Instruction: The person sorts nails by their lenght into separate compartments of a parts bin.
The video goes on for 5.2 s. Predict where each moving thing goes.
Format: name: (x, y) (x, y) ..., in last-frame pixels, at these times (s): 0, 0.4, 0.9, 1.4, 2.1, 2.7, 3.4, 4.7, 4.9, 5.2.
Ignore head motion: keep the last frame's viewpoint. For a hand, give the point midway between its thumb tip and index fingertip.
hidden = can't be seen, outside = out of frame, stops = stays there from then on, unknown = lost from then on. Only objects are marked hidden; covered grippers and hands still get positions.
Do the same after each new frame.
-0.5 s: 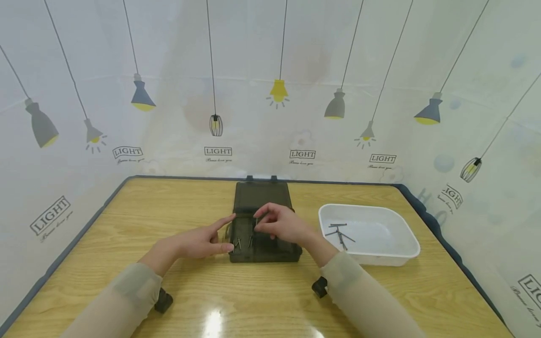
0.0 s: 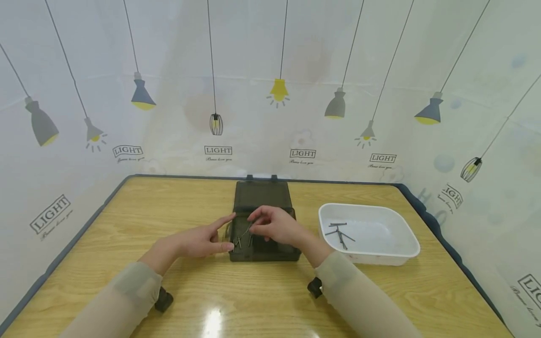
long metal nail: hidden hidden hidden hidden hidden (340, 232) (343, 233) (332, 211) (325, 212) (315, 213)
right hand: (251, 223) (265, 219) (313, 213) (341, 228) (340, 233) (340, 232) (340, 232) (329, 213) (322, 213) (314, 215)

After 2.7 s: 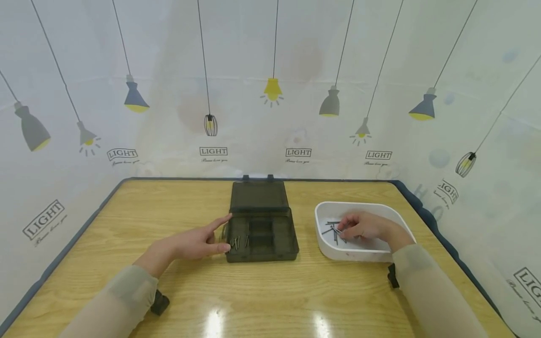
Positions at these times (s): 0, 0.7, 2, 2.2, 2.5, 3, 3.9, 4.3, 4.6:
long metal nail: (337, 230) (340, 231) (328, 210) (321, 210) (311, 212) (294, 222) (292, 223) (275, 242) (275, 242)
right hand: (337, 231) (337, 231) (325, 211) (318, 211) (310, 214) (294, 219) (293, 217) (320, 209) (331, 219)

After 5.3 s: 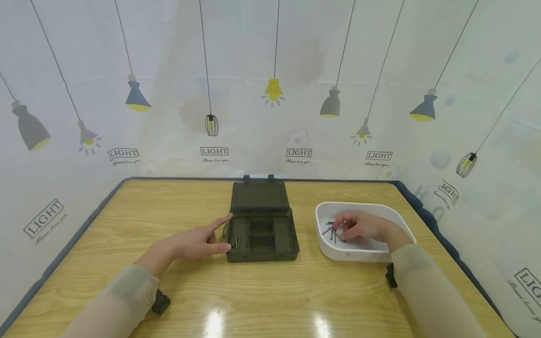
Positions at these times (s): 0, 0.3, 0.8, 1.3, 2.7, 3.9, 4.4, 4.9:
long metal nail: hidden hidden (337, 231) (334, 222) (310, 209) (290, 222) hidden hidden
right hand: (334, 230) (334, 230) (336, 230) (334, 226) (309, 211) (291, 220) (305, 214) (328, 218)

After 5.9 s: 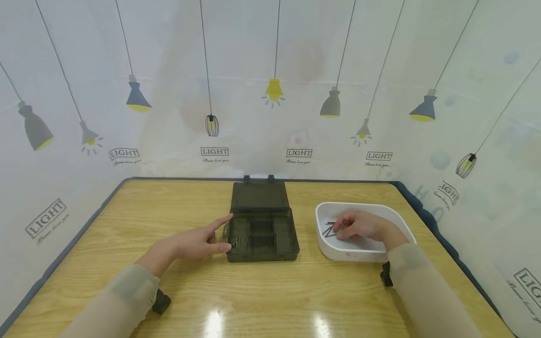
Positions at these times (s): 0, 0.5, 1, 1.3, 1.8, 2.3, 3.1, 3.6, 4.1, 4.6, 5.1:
long metal nail: (334, 235) (334, 234) (335, 234) (335, 233) (336, 223) (331, 217) (320, 211) (307, 212) (295, 217) (291, 222) (289, 224)
right hand: (333, 231) (333, 232) (334, 232) (334, 230) (336, 223) (330, 215) (319, 209) (307, 208) (296, 211) (290, 218) (290, 220)

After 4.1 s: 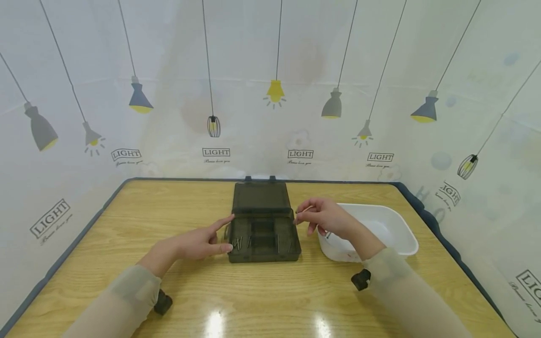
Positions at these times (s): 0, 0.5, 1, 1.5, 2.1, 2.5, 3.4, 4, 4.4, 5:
long metal nail: hidden hidden hidden hidden hidden hidden (339, 231) (339, 229) (336, 217) (323, 211)
right hand: (297, 212) (292, 219) (291, 220) (305, 211) (333, 215) (337, 225) (339, 229) (339, 228) (336, 219) (321, 213)

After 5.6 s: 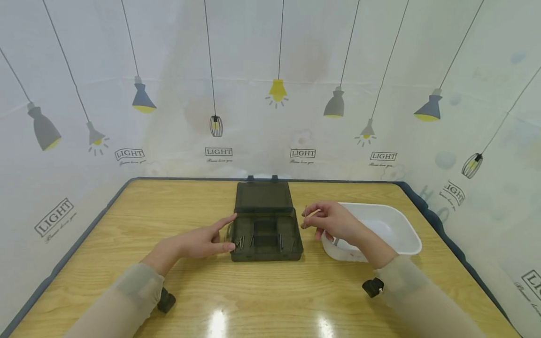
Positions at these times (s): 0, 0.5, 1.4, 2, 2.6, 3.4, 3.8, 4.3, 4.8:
long metal nail: (304, 220) (293, 225) (287, 241) stops
long metal nail: hidden hidden hidden hidden (339, 229) (340, 230) (340, 230) (337, 222) (332, 217)
right hand: (304, 216) (293, 221) (311, 211) (334, 223) (336, 227) (339, 228) (339, 229) (336, 221) (329, 214)

